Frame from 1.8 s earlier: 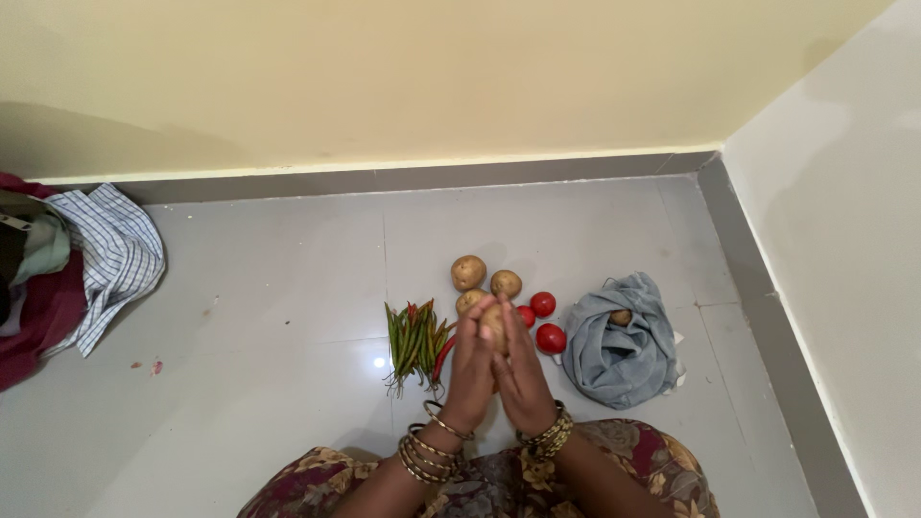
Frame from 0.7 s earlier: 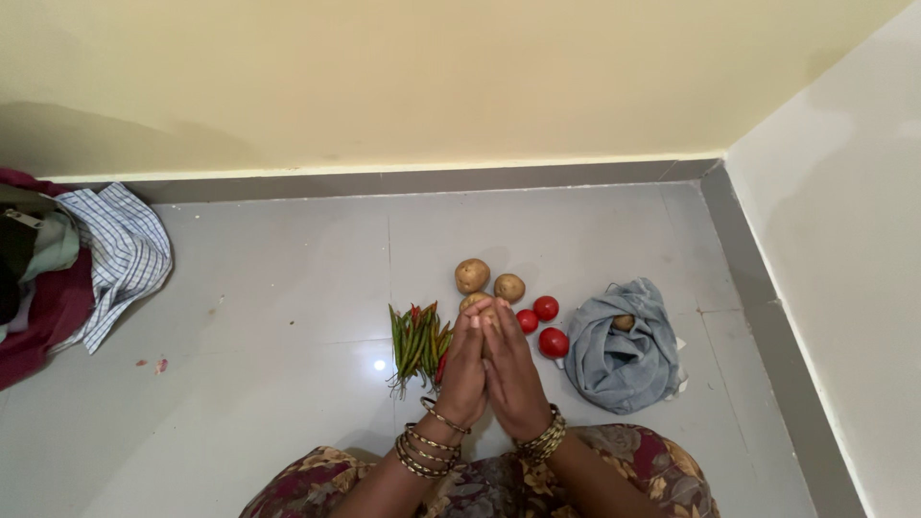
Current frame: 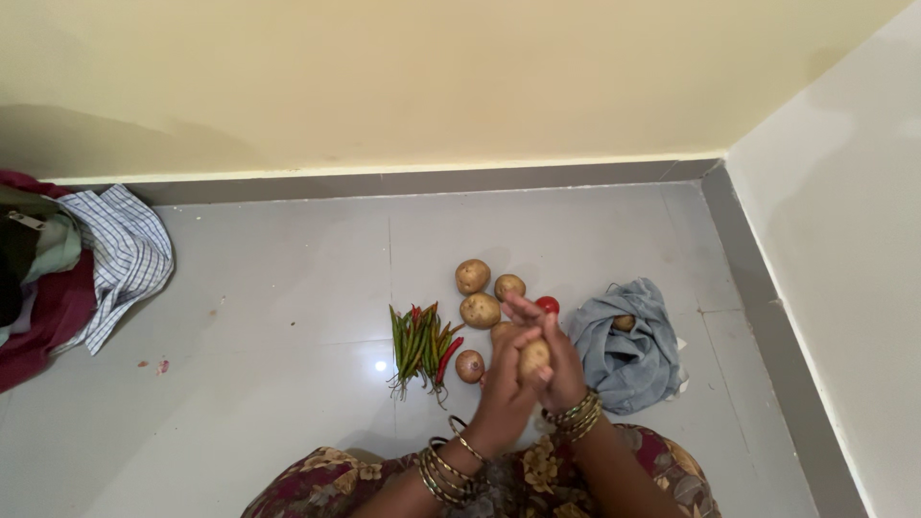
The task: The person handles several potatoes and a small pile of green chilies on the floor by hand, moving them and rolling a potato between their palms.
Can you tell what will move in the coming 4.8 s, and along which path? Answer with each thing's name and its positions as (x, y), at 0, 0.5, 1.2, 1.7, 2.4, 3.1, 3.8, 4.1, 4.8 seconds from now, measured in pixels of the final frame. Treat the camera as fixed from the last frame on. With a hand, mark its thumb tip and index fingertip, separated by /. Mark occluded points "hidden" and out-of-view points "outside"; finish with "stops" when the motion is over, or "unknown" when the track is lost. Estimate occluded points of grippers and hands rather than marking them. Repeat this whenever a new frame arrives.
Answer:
large tan potato: (534, 358) (477, 311) (558, 382) (517, 355) (477, 318) (523, 354) (534, 367) (498, 340) (528, 369)
left hand: (544, 367)/(539, 330) (484, 314)/(471, 285) (558, 394)/(558, 353) (516, 354)/(532, 331) (483, 317)/(475, 294) (530, 354)/(533, 336) (545, 373)/(539, 345) (504, 345)/(501, 325) (530, 372)/(534, 343)
right hand: (553, 311)/(513, 295) (495, 362)/(500, 318) (574, 309)/(540, 284) (518, 339)/(512, 307) (499, 362)/(501, 311) (547, 330)/(527, 297) (538, 320)/(512, 309) (518, 337)/(506, 302) (540, 326)/(518, 302)

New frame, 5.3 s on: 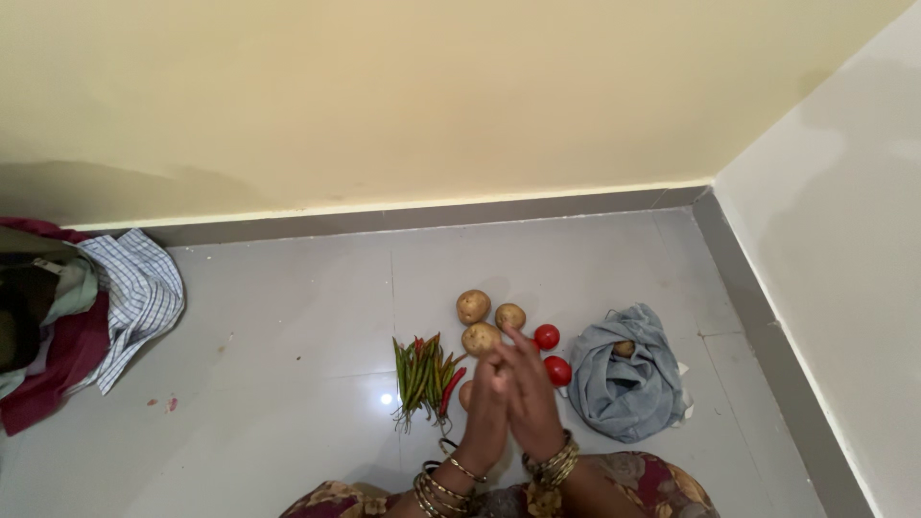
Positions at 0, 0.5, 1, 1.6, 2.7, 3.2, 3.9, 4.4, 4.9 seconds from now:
large tan potato: (505, 374) (506, 323) (481, 247) (495, 316) (456, 310) (526, 366) (478, 329) (506, 340) (476, 327)
left hand: (495, 372)/(515, 351) (508, 316)/(506, 300) (469, 229)/(491, 224) (495, 310)/(493, 293) (438, 304)/(444, 283) (526, 352)/(535, 332) (468, 316)/(472, 298) (507, 339)/(512, 318) (470, 318)/(466, 298)
right hand: (506, 366)/(495, 337) (504, 275)/(479, 283) (487, 255)/(485, 225) (511, 320)/(507, 288) (463, 399)/(472, 335) (529, 319)/(515, 299) (480, 373)/(491, 316) (510, 349)/(517, 301) (485, 376)/(499, 320)

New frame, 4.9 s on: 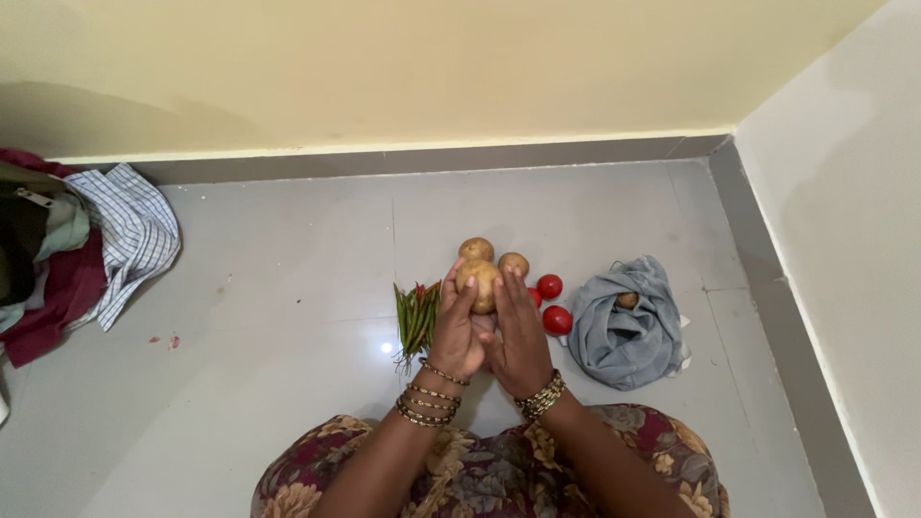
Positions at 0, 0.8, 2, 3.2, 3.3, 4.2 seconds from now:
large tan potato: (478, 285) (526, 316) (473, 281) (500, 288) (514, 307) (523, 318)
left hand: (472, 276)/(468, 257) (506, 291)/(526, 282) (469, 270)/(472, 252) (483, 284)/(505, 261) (513, 301)/(517, 272) (519, 313)/(525, 285)
right hand: (485, 333)/(502, 278) (545, 274)/(501, 286) (483, 335)/(489, 287) (499, 335)/(498, 273) (532, 316)/(518, 260) (534, 292)/(509, 275)

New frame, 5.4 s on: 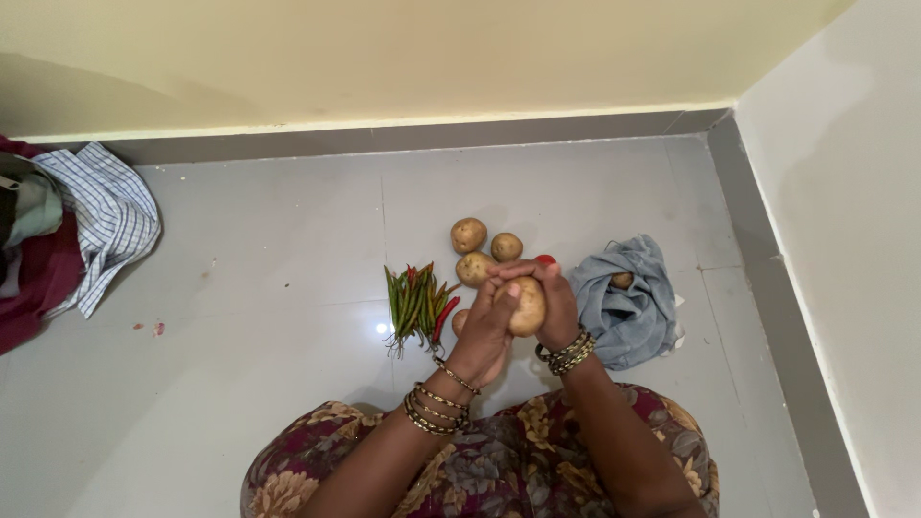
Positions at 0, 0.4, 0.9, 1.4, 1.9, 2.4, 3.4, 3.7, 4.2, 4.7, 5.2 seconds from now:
large tan potato: (524, 307) (473, 269) (508, 296) (478, 277) (503, 302) (478, 278) (484, 277) (484, 273) (493, 284) (455, 259) (511, 303)
left hand: (512, 282)/(521, 273) (452, 251)/(472, 249) (475, 271)/(501, 263) (466, 257)/(491, 254) (490, 277)/(511, 265) (465, 259)/(479, 248) (471, 262)/(484, 246) (450, 260)/(494, 247) (470, 270)/(487, 253) (426, 249)/(441, 230) (506, 286)/(513, 268)
right hand: (558, 263)/(503, 276) (466, 343)/(465, 285) (545, 273)/(499, 264) (484, 316)/(479, 275) (511, 297)/(494, 247) (487, 321)/(482, 268) (493, 299)/(494, 252) (482, 318)/(478, 270) (510, 287)/(496, 250) (469, 345)/(468, 285) (525, 270)/(498, 248)

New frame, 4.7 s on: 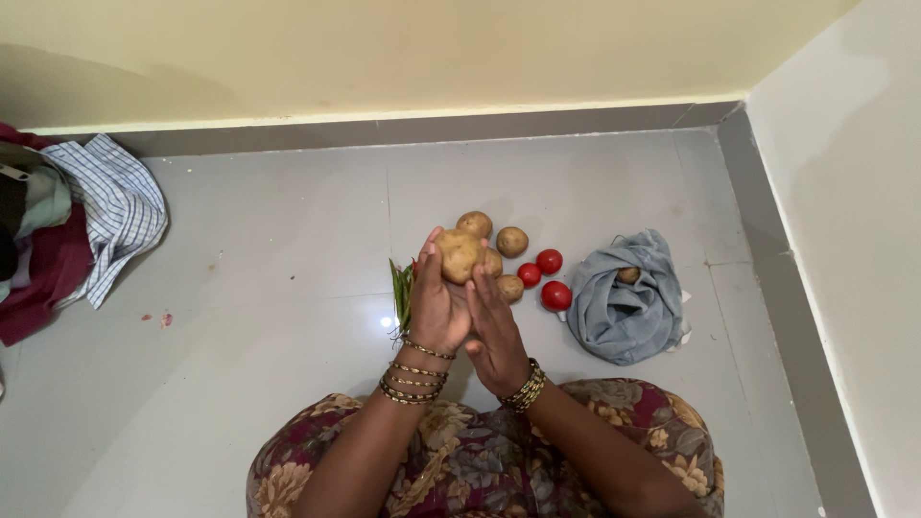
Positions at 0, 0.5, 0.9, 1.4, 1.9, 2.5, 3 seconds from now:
large tan potato: (459, 256) (514, 301) (482, 270) (520, 299) (477, 259) (528, 305) (485, 270)
left hand: (430, 246)/(445, 227) (510, 283)/(517, 266) (464, 262)/(480, 245) (498, 279)/(516, 271) (451, 248)/(470, 235) (525, 302)/(526, 273) (464, 258)/(479, 243)
right hand: (472, 342)/(471, 282) (529, 267)/(502, 245) (483, 316)/(480, 272) (553, 265)/(506, 259) (466, 350)/(465, 292) (547, 263)/(513, 256) (478, 307)/(476, 276)

